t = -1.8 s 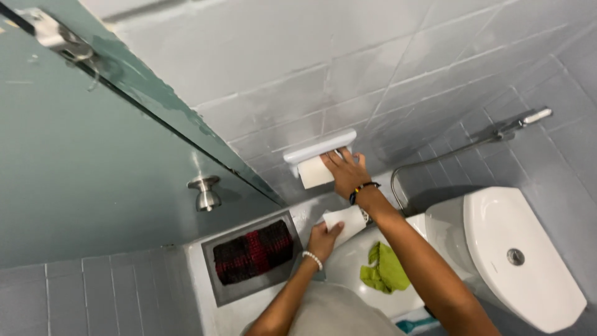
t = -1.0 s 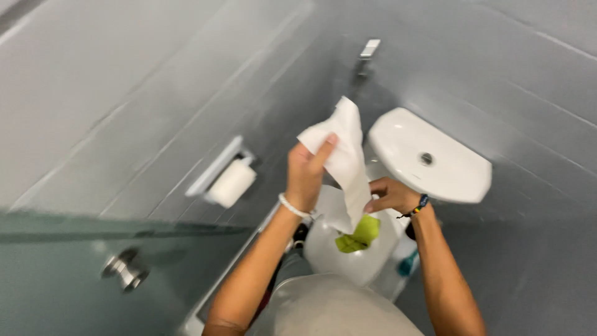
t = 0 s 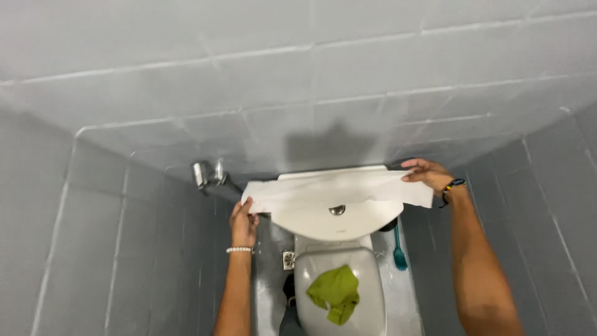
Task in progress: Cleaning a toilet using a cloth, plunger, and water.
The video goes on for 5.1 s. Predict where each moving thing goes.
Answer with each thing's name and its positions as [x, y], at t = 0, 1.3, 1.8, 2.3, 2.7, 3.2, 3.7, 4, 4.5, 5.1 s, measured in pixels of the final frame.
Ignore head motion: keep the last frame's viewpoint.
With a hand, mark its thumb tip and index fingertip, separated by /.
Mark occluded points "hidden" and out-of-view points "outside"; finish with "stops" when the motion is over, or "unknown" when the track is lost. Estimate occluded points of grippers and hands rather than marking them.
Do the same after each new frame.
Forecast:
white toilet paper strip: [338, 189] [331, 172] [329, 168] [328, 157] [324, 161] [323, 157] [333, 188] stops
left hand: [250, 199]/[250, 199] [259, 179]/[259, 182] [256, 177]/[246, 177] [310, 179]/[293, 161] [317, 177]/[301, 158] [316, 181]/[303, 160] [301, 216]/[284, 196] [305, 290]/[287, 271] outside outside
right hand: [406, 179]/[405, 168] [401, 166]/[411, 162] [402, 162]/[416, 160] [351, 174]/[366, 151] [333, 179]/[346, 153] [333, 174]/[344, 151] [369, 199]/[384, 177] [376, 260]/[386, 237] outside/[278, 323] outside

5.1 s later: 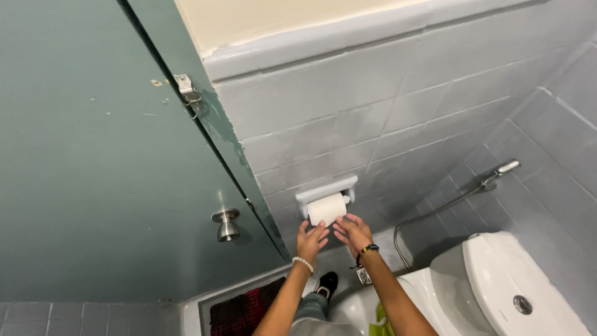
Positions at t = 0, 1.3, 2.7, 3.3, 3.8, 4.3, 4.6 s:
white toilet paper roll: [326, 209] [331, 203] [334, 205] [335, 204] [337, 203] [337, 203] [337, 211]
white toilet paper strip: hidden [338, 231] [350, 251] [353, 248] [355, 248] [369, 255] [415, 270]
left hand: [322, 224]/[309, 221] [330, 228]/[322, 228] [337, 225]/[341, 225] [358, 261]/[357, 265] [336, 207]/[342, 213] [336, 207]/[340, 213] [383, 266]/[390, 276]
right hand: [341, 220]/[348, 215] [351, 242]/[353, 242] [361, 255]/[357, 252] [348, 227]/[346, 226] [348, 224]/[346, 227] [368, 248]/[366, 250] [434, 267]/[431, 261]

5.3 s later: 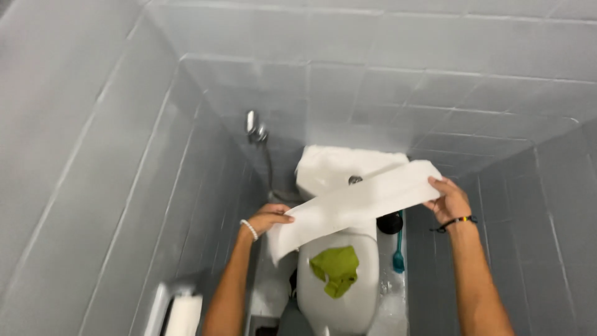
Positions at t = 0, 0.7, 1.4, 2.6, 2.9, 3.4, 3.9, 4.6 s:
white toilet paper strip: [356, 203] [355, 160] [355, 164] [350, 151] [351, 149] [355, 152] [353, 151] [351, 163]
left hand: [292, 219]/[293, 217] [286, 148]/[281, 141] [286, 159]/[276, 155] [330, 159]/[305, 143] [334, 157]/[316, 139] [348, 171]/[341, 152] [347, 172]/[346, 155] [318, 262]/[308, 241]
right hand: [431, 177]/[427, 176] [425, 180]/[427, 179] [421, 178]/[422, 181] [361, 161]/[386, 148] [360, 161]/[382, 148] [351, 168]/[361, 151] [351, 170]/[353, 154] [349, 178]/[355, 166]

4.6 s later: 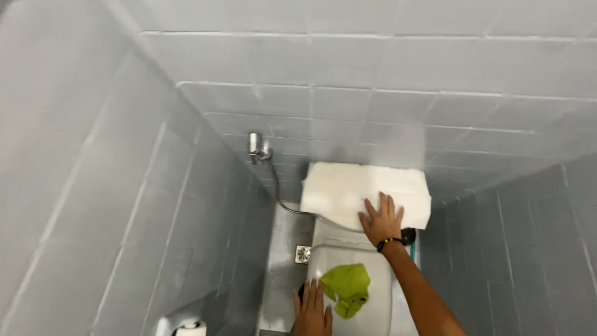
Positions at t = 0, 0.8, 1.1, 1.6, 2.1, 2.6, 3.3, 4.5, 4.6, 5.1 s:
white toilet paper roll: [190, 331] [190, 331] [190, 331] [190, 331] outside [199, 326] [186, 328] [203, 320] [203, 317] [198, 322]
white toilet paper strip: [362, 205] [360, 228] stops
white toilet paper strip: hidden hidden hidden hidden hidden [232, 333] outside outside outside [278, 316]
left hand: [329, 307]/[318, 282] [290, 334]/[283, 327] outside outside/[226, 332] outside/[225, 332] outside/[226, 333] outside outside/[223, 323] outside/[212, 320] outside/[245, 316]
right hand: [360, 214]/[366, 199] [369, 227]/[374, 220] [272, 290]/[269, 286] [217, 320]/[224, 316] [198, 331]/[211, 326] [241, 327]/[243, 327] outside/[262, 331] [236, 334]/[240, 329] [239, 332]/[242, 327] [279, 304]/[276, 302]

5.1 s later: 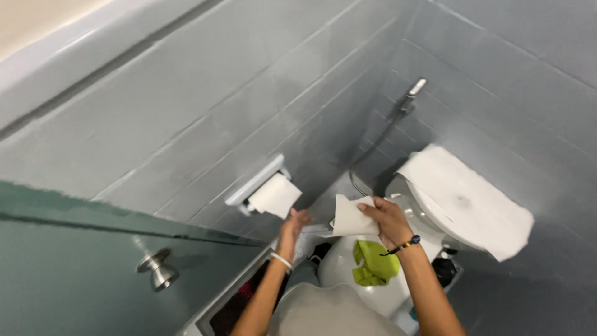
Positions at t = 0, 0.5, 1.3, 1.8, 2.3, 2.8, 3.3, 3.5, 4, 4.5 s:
white toilet paper strip: [353, 217] [465, 252] [446, 212] [443, 208] stops
left hand: [294, 210]/[307, 208] [388, 263]/[385, 257] [399, 159]/[399, 153] [403, 155]/[398, 147] [430, 181]/[422, 192] [426, 176]/[408, 187] [428, 181]/[414, 201] [425, 183]/[419, 204] [420, 187]/[416, 201] [394, 210]/[391, 218]
right hand: [361, 208]/[357, 207] [575, 252]/[569, 244] [519, 265]/[517, 269] [507, 260]/[503, 264] [483, 216]/[466, 225] [498, 235]/[465, 245] [495, 226]/[467, 226] [489, 225]/[460, 221] [483, 226]/[445, 224] [426, 270]/[416, 267]

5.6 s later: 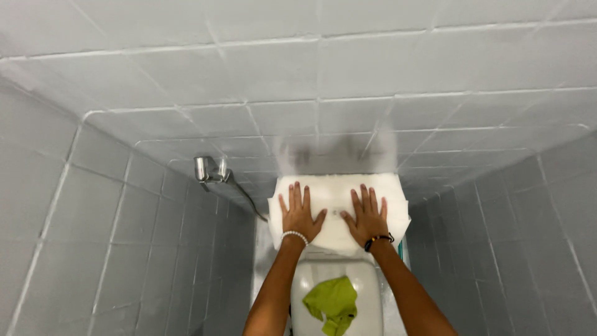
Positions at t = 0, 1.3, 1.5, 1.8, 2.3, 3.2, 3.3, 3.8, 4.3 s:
white toilet paper strip: [337, 235] [356, 252] stops
left hand: [326, 213]/[306, 189] outside/[307, 334] outside outside outside outside outside outside [305, 326]/[302, 322]
right hand: [344, 214]/[355, 192] outside outside outside outside outside outside outside [424, 298]/[428, 286]

